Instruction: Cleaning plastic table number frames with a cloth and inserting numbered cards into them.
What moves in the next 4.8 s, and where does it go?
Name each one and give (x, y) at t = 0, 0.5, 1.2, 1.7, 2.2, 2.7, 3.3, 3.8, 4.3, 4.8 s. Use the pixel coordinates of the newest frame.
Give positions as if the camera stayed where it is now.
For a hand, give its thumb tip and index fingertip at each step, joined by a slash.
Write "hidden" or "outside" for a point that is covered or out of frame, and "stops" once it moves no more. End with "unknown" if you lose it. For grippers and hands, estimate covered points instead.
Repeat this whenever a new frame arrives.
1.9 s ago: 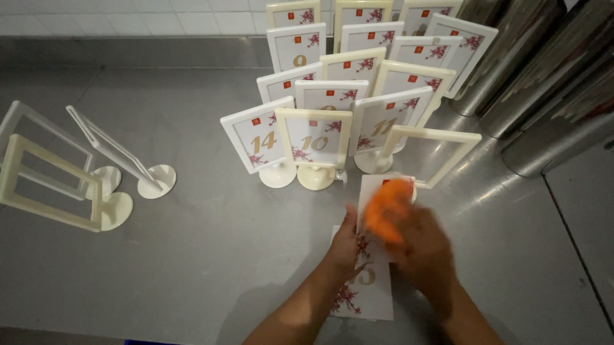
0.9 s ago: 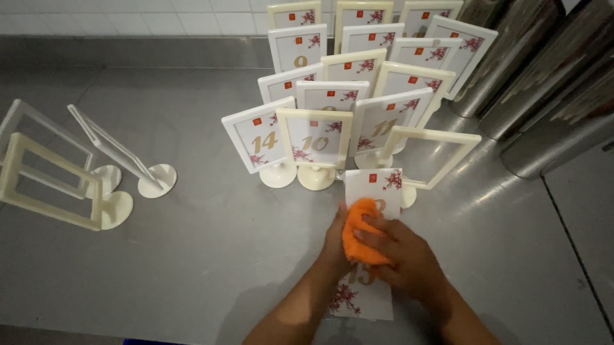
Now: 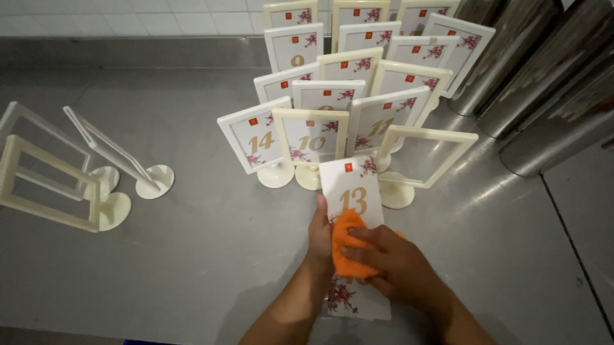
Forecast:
orange cloth: (351, 245) (359, 233) (379, 213) (453, 241) (461, 252) (472, 253) (418, 222) (410, 210) (398, 209) (377, 221)
number 13 card: (353, 203) (355, 203) (392, 218) (349, 199) (364, 213) (333, 206) (375, 227) (385, 234) (378, 232) (363, 218)
left hand: (319, 196)/(363, 191) (323, 196)/(365, 191) (355, 206)/(383, 215) (335, 197)/(353, 189) (363, 206)/(336, 180) (294, 194)/(345, 172) (347, 207)/(384, 206) (357, 209)/(397, 218) (348, 211)/(388, 216) (331, 202)/(372, 194)
right hand: (357, 276)/(345, 243) (365, 264)/(354, 238) (380, 239)/(377, 212) (416, 221)/(427, 213) (377, 254)/(377, 244) (406, 234)/(414, 207) (417, 229)/(419, 200) (400, 233)/(406, 201) (393, 238)/(391, 212) (386, 252)/(372, 226)

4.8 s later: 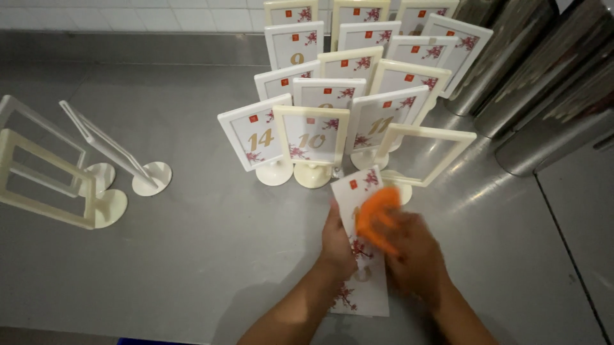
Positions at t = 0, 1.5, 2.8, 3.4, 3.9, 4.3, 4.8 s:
orange cloth: (377, 218) (376, 233) (365, 238) (381, 220) (424, 234) (468, 281) (468, 281)
number 13 card: (363, 216) (376, 220) (369, 214) (352, 209) (356, 203) (419, 249) (428, 251)
left hand: (332, 200)/(372, 192) (346, 207)/(391, 211) (337, 196)/(375, 208) (318, 189)/(359, 180) (336, 190)/(352, 193) (405, 241)/(404, 217) (389, 208)/(366, 175)
right hand: (386, 250)/(372, 223) (388, 255)/(375, 230) (373, 259)/(361, 236) (382, 244)/(370, 225) (417, 225)/(413, 206) (438, 235)/(465, 199) (445, 195)/(460, 168)

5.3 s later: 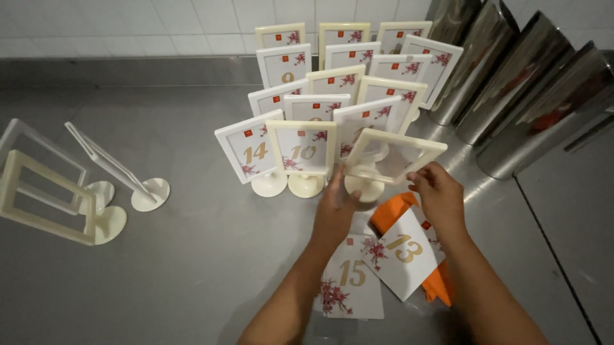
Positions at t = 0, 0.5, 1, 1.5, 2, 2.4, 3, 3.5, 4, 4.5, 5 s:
number 13 card: (405, 252) (405, 252) (405, 252) (405, 252) (399, 249) (410, 231) (442, 172) (410, 180) (379, 202) (374, 201) (352, 209)
cream plastic frame stand: (391, 160) (359, 192) (361, 209) (364, 214) (352, 215) (339, 210) (346, 221) (349, 222) (352, 226) (353, 225) (353, 217)
left hand: (360, 191)/(341, 162) (324, 192)/(320, 195) (335, 206)/(323, 213) (341, 216)/(327, 216) (332, 210)/(318, 216) (323, 204)/(305, 213) (329, 214)/(313, 219) (330, 217)/(314, 220) (334, 223)/(319, 220) (333, 219)/(318, 221) (323, 217)/(320, 215)
right hand: (412, 174)/(414, 167) (374, 221)/(371, 216) (370, 228)/(371, 234) (370, 231)/(373, 233) (401, 233)/(414, 198) (442, 224)/(444, 214) (478, 177)/(499, 168) (448, 178)/(456, 160) (414, 195)/(412, 187) (415, 190)/(419, 180) (407, 194)/(403, 177)

